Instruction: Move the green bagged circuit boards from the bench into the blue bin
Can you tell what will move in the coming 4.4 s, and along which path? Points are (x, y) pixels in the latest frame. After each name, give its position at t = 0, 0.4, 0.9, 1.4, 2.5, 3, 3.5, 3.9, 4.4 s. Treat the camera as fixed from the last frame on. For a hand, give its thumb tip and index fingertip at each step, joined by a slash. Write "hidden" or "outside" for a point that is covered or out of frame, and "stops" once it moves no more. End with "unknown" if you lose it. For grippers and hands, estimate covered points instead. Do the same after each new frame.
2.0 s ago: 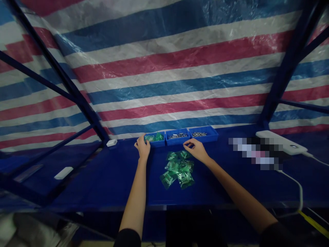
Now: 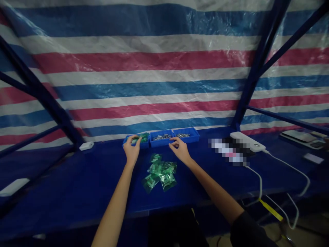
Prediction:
green bagged circuit board: (170, 168) (170, 168) (170, 168) (170, 168) (170, 168) (170, 168) (168, 168) (169, 158) (166, 149)
left hand: (141, 138)/(139, 137) (137, 141)/(136, 139) (137, 140)/(135, 138) (138, 142)/(139, 140) (139, 143)/(142, 141) (145, 143)/(143, 140) (143, 145)/(147, 142) (147, 144)/(148, 142) (163, 149)/(161, 150)
right hand: (170, 144)/(169, 141) (170, 145)/(169, 143) (170, 143)/(169, 143) (171, 142)/(169, 142) (170, 143)/(167, 143) (165, 153)/(165, 153) (170, 171)/(168, 163) (169, 160)/(169, 153) (165, 151)/(166, 143)

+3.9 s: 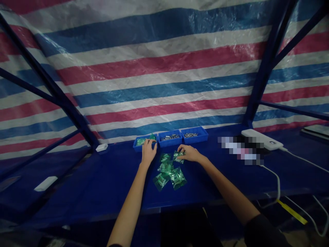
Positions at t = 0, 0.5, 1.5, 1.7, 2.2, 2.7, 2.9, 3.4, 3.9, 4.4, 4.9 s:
green bagged circuit board: (178, 157) (175, 148) (156, 138) (137, 138) (140, 142) hidden hidden hidden hidden hidden hidden
green bagged circuit board: (178, 179) (178, 179) (178, 179) (178, 179) (178, 179) (178, 179) (177, 178) (173, 146) (174, 147) (164, 139) (138, 140)
left hand: (156, 143)/(157, 142) (172, 148)/(170, 149) (157, 140)/(157, 141) (139, 141)/(140, 141) (140, 143)/(137, 138) (144, 141)/(144, 140) (159, 143)/(161, 146) (172, 150)/(171, 150) (173, 148)/(172, 145) (162, 141)/(163, 142) (137, 142)/(136, 140)
right hand: (178, 159)/(178, 152) (174, 149)/(174, 142) (176, 144)/(175, 139) (176, 144)/(175, 141) (176, 145)/(175, 143) (177, 178)/(171, 170) (177, 179)/(173, 170) (174, 149)/(175, 145) (178, 146)/(176, 147) (176, 144)/(176, 140) (177, 143)/(176, 141)

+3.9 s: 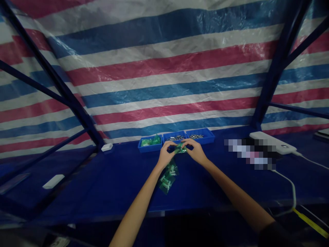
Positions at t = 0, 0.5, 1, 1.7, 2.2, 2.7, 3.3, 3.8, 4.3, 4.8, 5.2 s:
green bagged circuit board: (180, 148) (169, 140) (143, 140) (144, 142) hidden hidden hidden hidden hidden hidden hidden
green bagged circuit board: (166, 184) (166, 184) (166, 184) (166, 184) (164, 181) (177, 159) (178, 151) (178, 148) (179, 147) (167, 139) (150, 134)
left hand: (179, 149)/(177, 147) (168, 142)/(169, 143) (142, 142)/(141, 141) (143, 142)/(138, 138) (152, 142)/(153, 140) (172, 148)/(172, 151) (178, 151)/(177, 151) (176, 148)/(176, 146) (175, 151)/(175, 141) (167, 143)/(166, 143) (151, 139)/(153, 142)
right hand: (184, 147)/(182, 148) (182, 145)/(182, 142) (183, 144)/(182, 143) (175, 160)/(173, 157) (170, 184)/(164, 168) (175, 163)/(172, 158) (180, 147)/(179, 145) (182, 147)/(181, 146) (185, 147)/(182, 148) (182, 147)/(180, 143) (182, 149)/(179, 146)

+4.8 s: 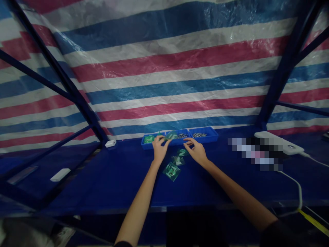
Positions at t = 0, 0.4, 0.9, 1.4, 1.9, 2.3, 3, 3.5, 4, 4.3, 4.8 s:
green bagged circuit board: (170, 137) (153, 131) (157, 134) hidden hidden hidden hidden hidden hidden hidden hidden
green bagged circuit board: (182, 152) (182, 152) (182, 152) (182, 152) (182, 152) (182, 152) (183, 145) (183, 144) (182, 143) (167, 134) (145, 134)
left hand: (170, 140)/(169, 140) (154, 136)/(156, 139) (161, 134)/(161, 137) (160, 132)/(158, 132) (160, 134)/(160, 136) (164, 134)/(163, 132) (181, 147)/(179, 145) (180, 146)/(180, 144) (182, 146)/(179, 145) (169, 139)/(165, 137) (145, 137)/(142, 137)
right hand: (185, 144)/(184, 141) (185, 146)/(183, 144) (186, 145)/(183, 144) (186, 145)/(184, 144) (186, 148)/(184, 146) (183, 153)/(185, 149) (186, 146)/(186, 145) (188, 145)/(187, 146) (183, 146)/(185, 143) (186, 143)/(185, 140) (186, 142)/(185, 141)

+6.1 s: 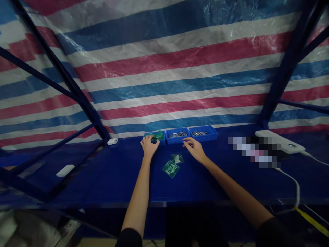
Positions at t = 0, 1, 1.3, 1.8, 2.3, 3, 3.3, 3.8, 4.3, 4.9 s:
green bagged circuit board: (177, 158) (177, 158) (177, 158) (177, 158) (177, 157) (184, 146) (186, 145) (186, 145) (181, 146) (180, 148)
left hand: (158, 140)/(155, 137) (156, 138)/(158, 138) (158, 139)/(161, 138) (162, 139)/(161, 139) (159, 137)/(159, 137) (175, 155)/(168, 152) (180, 158)/(176, 156) (181, 145)/(178, 143) (181, 150)/(179, 150) (180, 149)/(178, 150)
right hand: (184, 142)/(183, 141) (183, 144)/(182, 142) (183, 144)/(181, 143) (182, 147)/(180, 146) (178, 165)/(176, 153) (183, 153)/(183, 142) (183, 149)/(184, 140) (184, 148)/(184, 145) (185, 146)/(185, 144) (183, 149)/(184, 148)

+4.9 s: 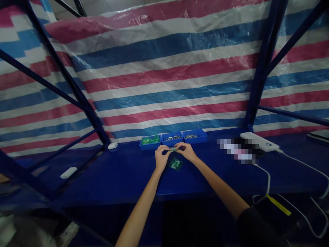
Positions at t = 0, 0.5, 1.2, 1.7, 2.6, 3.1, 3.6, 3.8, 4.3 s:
green bagged circuit board: (172, 149) (143, 136) (150, 134) (147, 137) hidden hidden hidden hidden hidden
green bagged circuit board: (176, 165) (176, 165) (176, 165) (176, 165) (176, 165) (174, 158) (178, 150) (179, 147) (183, 140)
left hand: (172, 150)/(171, 151) (142, 133)/(142, 132) (150, 131)/(152, 131) (147, 134)/(148, 136) (153, 136)/(148, 137) (161, 137)/(159, 135) (187, 147)/(185, 146) (186, 144)/(185, 148) (180, 136)/(180, 140)
right hand: (175, 150)/(176, 149) (177, 143)/(176, 142) (176, 142)/(175, 143) (176, 142)/(174, 143) (171, 147)/(170, 148) (171, 163)/(171, 152) (184, 153)/(186, 145) (185, 149)/(183, 139) (182, 141)/(182, 133)

